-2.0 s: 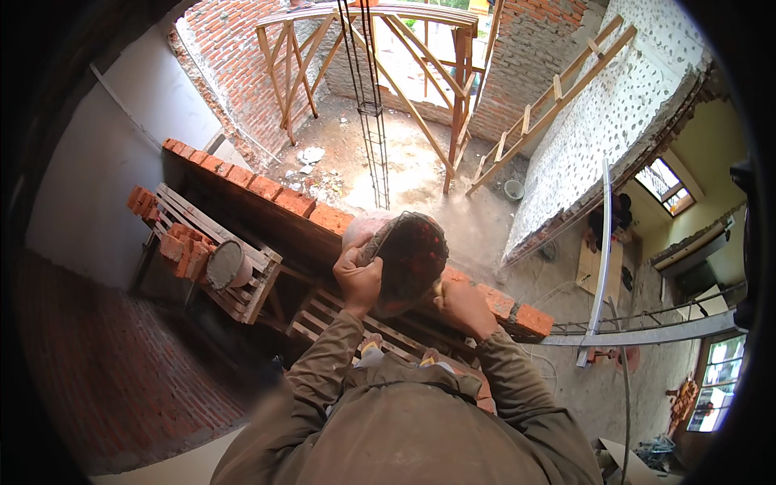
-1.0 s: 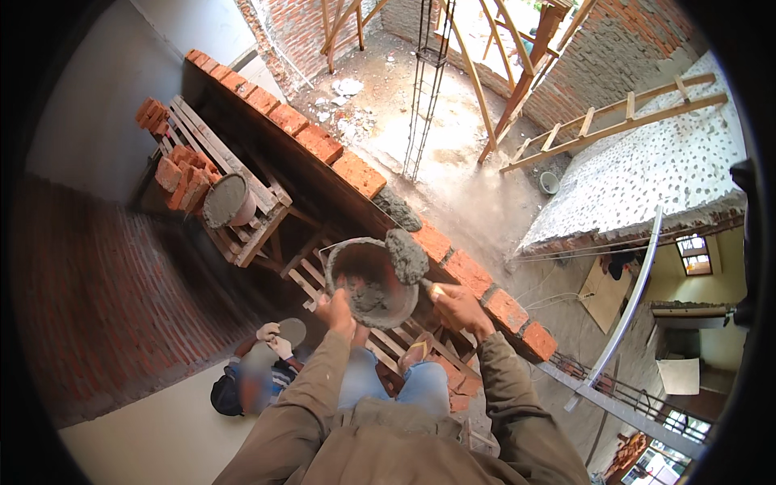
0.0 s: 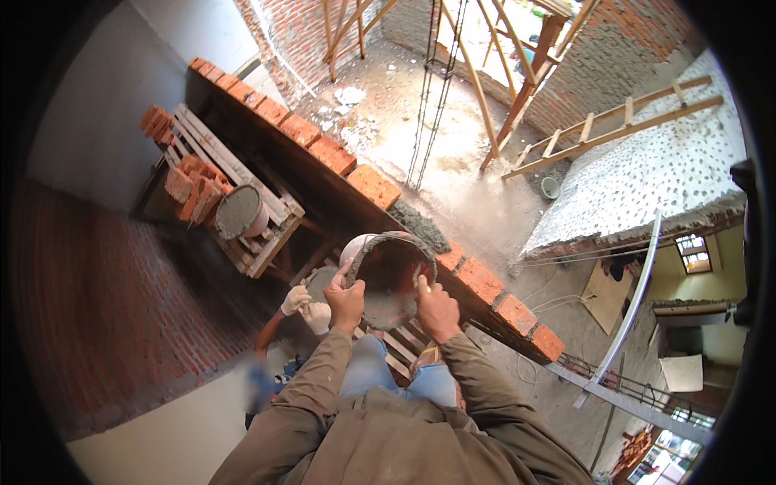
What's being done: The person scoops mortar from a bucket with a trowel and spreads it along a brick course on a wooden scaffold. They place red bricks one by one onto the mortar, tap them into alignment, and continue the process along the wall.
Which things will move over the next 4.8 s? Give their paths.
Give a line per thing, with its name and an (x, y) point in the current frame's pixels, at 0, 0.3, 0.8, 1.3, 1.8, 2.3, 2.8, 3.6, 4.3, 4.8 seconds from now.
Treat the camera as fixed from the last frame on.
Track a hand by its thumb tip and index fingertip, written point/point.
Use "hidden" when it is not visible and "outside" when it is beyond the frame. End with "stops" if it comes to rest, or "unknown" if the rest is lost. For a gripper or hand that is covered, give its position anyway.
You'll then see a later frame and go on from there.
nearly empty pink mortar bucket: (388, 278) (400, 242) (430, 248) (462, 261) (481, 288) (475, 266) (472, 280) (463, 281) (372, 307) (366, 331)
steel trowel with wooden handle: (418, 274) (415, 237) (426, 279) (459, 278) (456, 321) (490, 290) (462, 314) (446, 321) (453, 275) (467, 253)
left hand: (358, 280)/(349, 259) (378, 242)/(373, 223) (390, 232)/(394, 214) (421, 246)/(421, 250) (433, 281)/(422, 289) (441, 264)/(436, 262) (433, 273)/(415, 285) (430, 275)/(420, 285) (348, 318)/(343, 319) (344, 340)/(332, 327)
right hand: (418, 301)/(420, 282) (420, 265)/(424, 247) (433, 291)/(437, 281) (463, 299)/(467, 295) (465, 332)/(457, 330) (493, 306)/(499, 294) (464, 325)/(459, 326) (455, 333)/(455, 343) (476, 299)/(466, 304) (473, 287)/(477, 271)

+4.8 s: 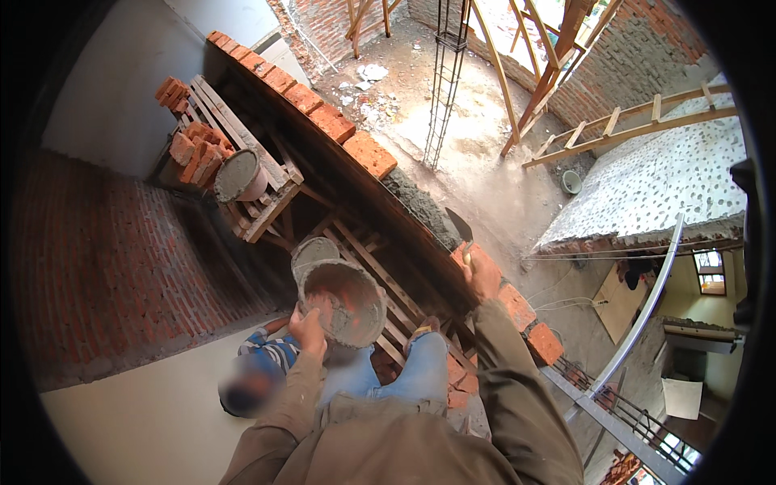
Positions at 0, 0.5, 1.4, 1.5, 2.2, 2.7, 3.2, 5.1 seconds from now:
nearly empty pink mortar bucket: (342, 303) (385, 249) (351, 256) (330, 273) (317, 354) (318, 350) (298, 341) hidden
steel trowel with wooden handle: (461, 230) (394, 284) (421, 250) (447, 240) (451, 270) (424, 302) (420, 309) (472, 369)
pink bucket full of mortar: (241, 177) (241, 177) (241, 177) (241, 177) (241, 177) (241, 177) (241, 177) (396, 280)
left hand: (317, 309)/(308, 294) (352, 259)/(345, 234) (316, 265)/(313, 264) (302, 284)/(299, 283) (305, 368)/(309, 379) (310, 368)/(316, 371) (300, 333)/(313, 341) (394, 295)/(381, 298)
right hand: (464, 269)/(470, 252) (397, 297)/(407, 289) (446, 293)/(435, 283) (463, 281)/(457, 268) (458, 307)/(462, 289) (436, 327)/(441, 317) (426, 335)/(431, 334) (465, 394)/(470, 391)

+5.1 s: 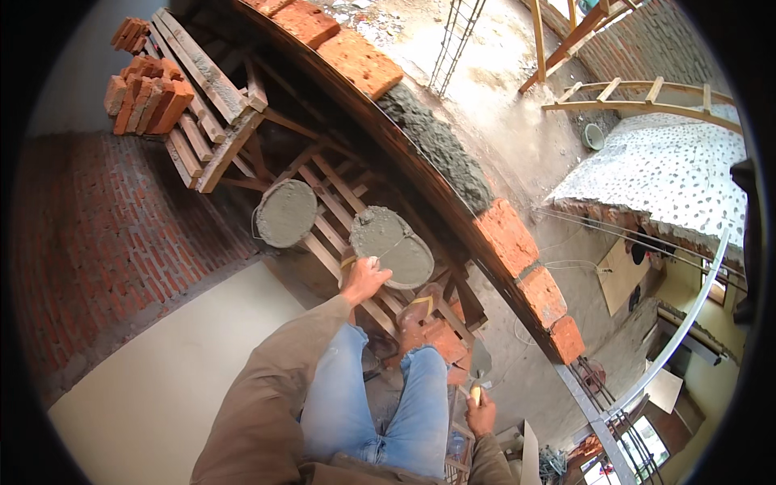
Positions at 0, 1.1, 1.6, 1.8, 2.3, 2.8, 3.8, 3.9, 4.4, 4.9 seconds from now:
steel trowel with wooden handle: (480, 364) (423, 248) (427, 273) (412, 279) (400, 294) (421, 278) (396, 283) (405, 285) (502, 243) (518, 275)
pink bucket full of mortar: (392, 247) (384, 266) stops
left hand: (388, 271)/(369, 275) (371, 276)/(370, 286) (361, 245)/(343, 245) (361, 247)/(352, 252) (352, 246)/(336, 248) (299, 276)/(291, 275) (313, 302)/(308, 298) (315, 303)/(310, 299) (329, 300)/(325, 297) (302, 294)/(295, 291)
right hand: (468, 396)/(474, 389) (417, 260)/(419, 259) (432, 298)/(441, 292) (407, 300)/(415, 299) (406, 305)/(408, 300) (425, 303)/(432, 297) (413, 304)/(416, 303) (424, 307)/(426, 304) (506, 277)/(507, 272) (498, 317)/(511, 308)

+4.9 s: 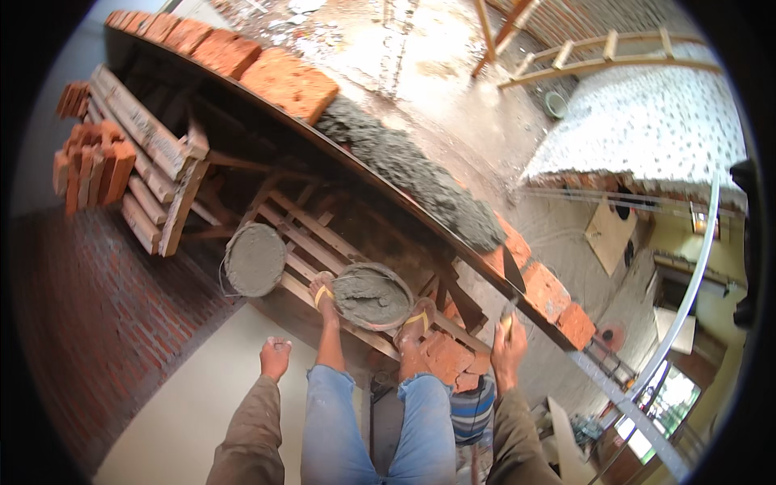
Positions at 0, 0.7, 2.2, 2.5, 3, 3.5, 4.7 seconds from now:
steel trowel with wooden handle: (512, 276) (473, 353) (410, 329) (396, 223) (360, 134) (368, 137) (370, 145)
pink bucket full of mortar: (255, 259) (256, 260) (133, 195) stops
left hand: (289, 342)/(282, 340) (244, 260)/(256, 267) (87, 182)/(95, 190) (149, 234)/(131, 235) (287, 401)/(283, 399) (264, 347)/(265, 342) (266, 362)/(267, 359)
right hand: (499, 326)/(512, 314) (472, 369)/(474, 374) (420, 363)/(430, 357) (415, 296)/(426, 269) (380, 142)/(398, 152) (388, 144)/(409, 157) (391, 156)/(408, 165)

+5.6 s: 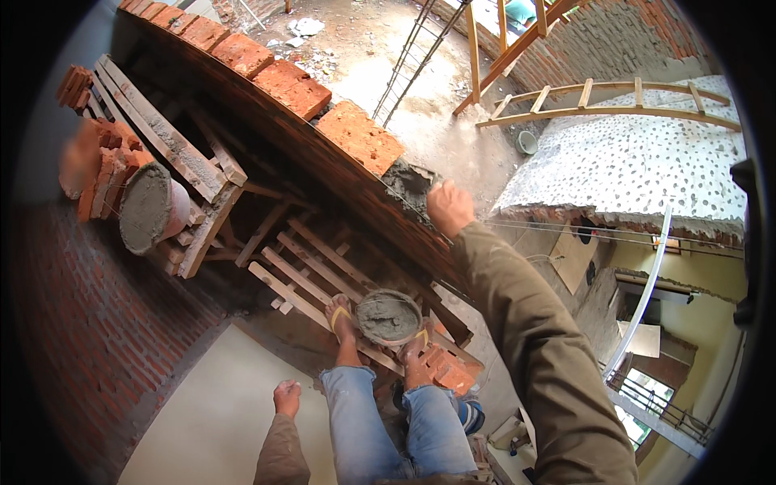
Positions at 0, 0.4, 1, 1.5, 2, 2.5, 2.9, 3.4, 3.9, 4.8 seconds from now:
steel trowel with wooden handle: (417, 183) (496, 249) (413, 203) (470, 315) (392, 315) (402, 327) (407, 330) (395, 332) (392, 336) (489, 305)
left hand: (297, 385)/(295, 383) (299, 379)/(296, 376) (296, 383)/(294, 379) (309, 384)/(306, 382) (316, 421)/(312, 420) (309, 433)/(306, 432) (305, 428)/(301, 427) (306, 417)/(301, 417) (306, 416)/(301, 415) (330, 392)/(326, 390)
right hand: (441, 196)/(445, 195) (507, 279)/(509, 268) (419, 221)/(420, 214) (472, 339)/(474, 317) (402, 333)/(400, 320) (404, 341)/(406, 335) (416, 345)/(412, 335) (400, 340)/(405, 338) (403, 346)/(404, 344) (502, 335)/(501, 328)

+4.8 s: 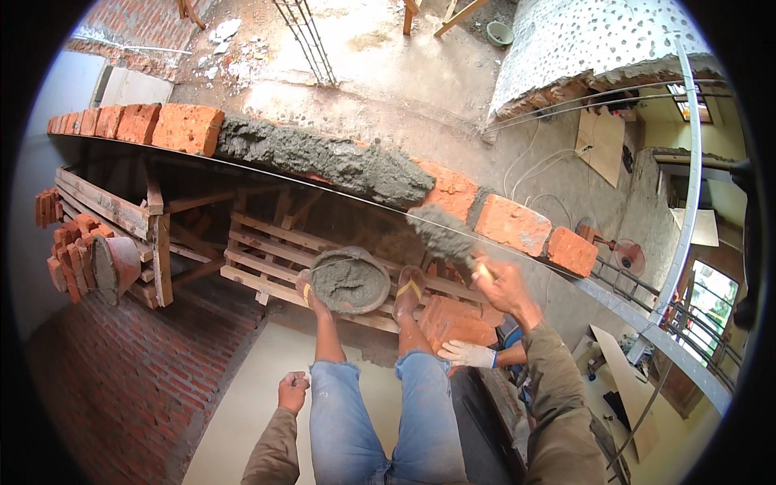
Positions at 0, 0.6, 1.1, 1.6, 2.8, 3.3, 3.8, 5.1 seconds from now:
steel trowel with wooden handle: (445, 239) (505, 274) (357, 268) (377, 286) (362, 302) (412, 289) (509, 220) (371, 290)
left hand: (304, 378)/(304, 376) (294, 379)/(293, 376) (292, 384)/(291, 382) (290, 391)/(289, 388) (295, 380)/(293, 378) (315, 374)/(314, 372) (311, 368)/(310, 365) (296, 402)/(295, 399)
right hand: (475, 278)/(474, 267) (495, 317)/(504, 303) (368, 286)/(370, 281) (380, 299)/(385, 292) (375, 313)/(380, 312) (458, 313)/(457, 303) (533, 247)/(536, 237) (382, 301)/(383, 292)

